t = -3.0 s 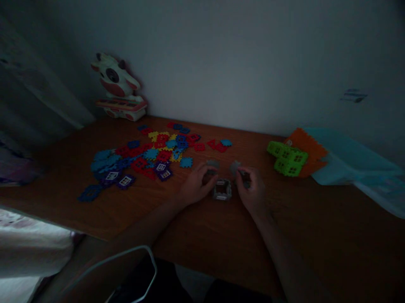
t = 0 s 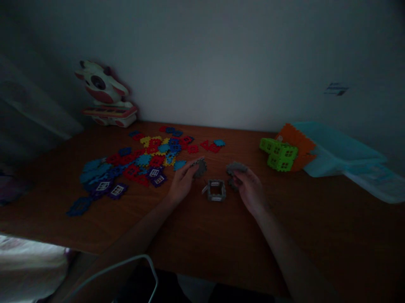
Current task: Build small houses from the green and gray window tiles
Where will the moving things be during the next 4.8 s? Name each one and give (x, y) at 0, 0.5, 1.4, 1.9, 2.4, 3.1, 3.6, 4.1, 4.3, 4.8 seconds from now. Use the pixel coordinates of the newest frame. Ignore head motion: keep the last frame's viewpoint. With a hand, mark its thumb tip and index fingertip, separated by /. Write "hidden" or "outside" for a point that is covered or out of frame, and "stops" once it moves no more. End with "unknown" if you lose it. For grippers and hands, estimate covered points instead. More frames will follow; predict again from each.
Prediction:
gray square tile: (200, 167) (187, 166) (207, 175) (206, 192) (208, 192) (209, 192) (206, 176) stops
gray square tile: (237, 168) (243, 174) (239, 165) (220, 175) stops
left hand: (198, 164)/(203, 159) (184, 159)/(191, 155) (213, 188)/(211, 168) (210, 207)/(214, 185) (210, 204)/(216, 185) (210, 202)/(216, 184) (210, 187)/(212, 168) (211, 191)/(211, 174) stops
right hand: (234, 170)/(235, 169) (243, 165)/(249, 173) (237, 168)/(238, 165) (223, 176)/(220, 177) (221, 177)/(219, 178) (222, 179)/(222, 181) (223, 179)/(223, 181) (223, 179)/(221, 179) stops

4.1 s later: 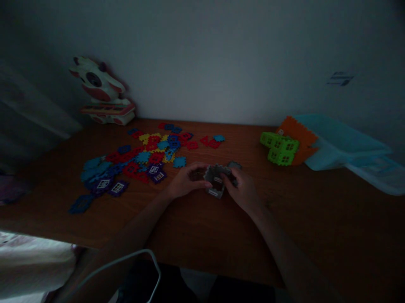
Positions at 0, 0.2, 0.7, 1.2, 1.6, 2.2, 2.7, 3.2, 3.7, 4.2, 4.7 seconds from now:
left hand: (210, 186)/(211, 169) (209, 184)/(208, 166) (210, 186)/(210, 168) (213, 187)/(212, 168) (213, 186)/(212, 168) (211, 179)/(213, 168) (207, 170)/(212, 169) (207, 172)/(212, 172) (207, 174)/(210, 176) (208, 175)/(208, 180) (210, 177)/(214, 177)

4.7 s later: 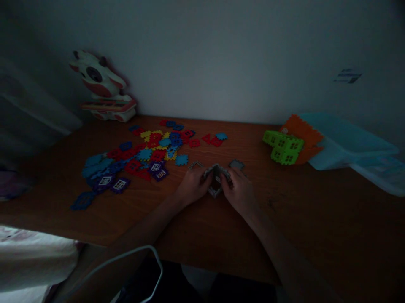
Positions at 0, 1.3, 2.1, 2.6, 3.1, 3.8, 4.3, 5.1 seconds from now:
gray window-tile house: (215, 183) (212, 171) (217, 188) (214, 192) (215, 189) (217, 187) (213, 185) (202, 163)
gray square tile: hidden (241, 173) (237, 174) (225, 183) (225, 178) (231, 189) (228, 176) (240, 177)
left hand: (212, 175)/(216, 176) (212, 177)/(208, 164) (219, 193)/(218, 178) (219, 198)/(217, 182) (219, 195)/(218, 179) (220, 201)/(222, 177) (218, 182)/(218, 171) (195, 156)/(203, 157)
right hand: (222, 175)/(220, 177) (237, 169)/(236, 165) (223, 179)/(222, 177) (222, 184)/(220, 182) (223, 181)/(221, 177) (232, 187)/(224, 180) (227, 179)/(224, 175) (230, 175)/(233, 170)

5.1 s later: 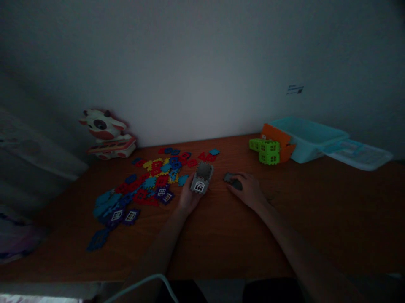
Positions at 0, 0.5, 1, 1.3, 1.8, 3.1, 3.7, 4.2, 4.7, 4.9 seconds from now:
gray window-tile house: (202, 179) (206, 181) (207, 182) (210, 185) (210, 186) (211, 190) stops
gray square tile: (228, 177) (228, 177) (232, 169) (242, 166) (237, 170) (220, 182) stops
left hand: (194, 174)/(201, 173) (198, 173)/(204, 173) (200, 175)/(205, 175) (205, 177)/(208, 176) (208, 179)/(207, 177) (212, 182)/(212, 178) (215, 187)/(215, 179) (216, 188)/(215, 181) stops
right hand: (229, 185)/(230, 179) (230, 180)/(229, 176) (236, 170)/(237, 170) (251, 164)/(246, 171) (236, 170)/(238, 169) (221, 183)/(221, 183) (220, 185)/(220, 185) stops

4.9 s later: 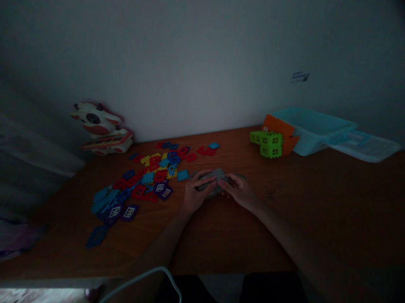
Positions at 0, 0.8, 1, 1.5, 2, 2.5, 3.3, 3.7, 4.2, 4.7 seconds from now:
gray window-tile house: (211, 186) (215, 190) (215, 188) (198, 175) (197, 173) (199, 171) (206, 172) (210, 175) (217, 179) (217, 182)
gray square tile: (237, 180) (237, 180) (237, 180) (237, 180) (236, 179) (238, 175) (234, 174) (230, 175) (227, 177) (231, 176)
left hand: (216, 183)/(216, 178) (218, 185)/(219, 180) (215, 180)/(215, 177) (191, 170)/(197, 169) (189, 169)/(197, 168) (192, 171)/(201, 167) (199, 171)/(203, 168) (209, 177)/(204, 167) (220, 190)/(214, 172) (221, 192)/(216, 174)
right hand: (218, 182)/(218, 182) (221, 178)/(219, 177) (225, 173)/(220, 174) (233, 168)/(232, 168) (227, 181)/(233, 174) (231, 170)/(230, 170) (232, 177)/(229, 165) (231, 171)/(229, 169) (222, 180)/(219, 180) (221, 182)/(217, 183)

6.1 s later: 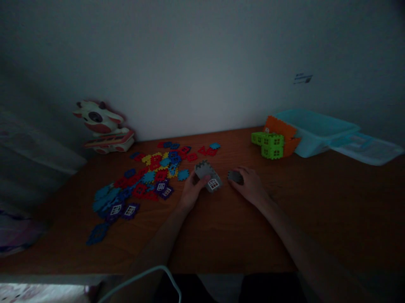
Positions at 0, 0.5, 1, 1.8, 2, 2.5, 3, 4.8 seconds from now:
gray window-tile house: (208, 176) (201, 175) (208, 177) (203, 178) (202, 179) (205, 181) (212, 184) (209, 180)
gray square tile: (235, 177) (234, 178) (232, 179) (234, 173) (231, 173) (225, 176) (220, 178) (225, 184)
left hand: (208, 175)/(205, 170) (194, 166)/(201, 165) (210, 183)/(204, 169) unknown
right hand: (230, 180)/(231, 172) (229, 181)/(230, 173) (227, 183)/(228, 174) (231, 169)/(230, 166) (231, 169)/(229, 166) (226, 177)/(227, 169) (221, 184)/(220, 172) (228, 175)/(227, 175)

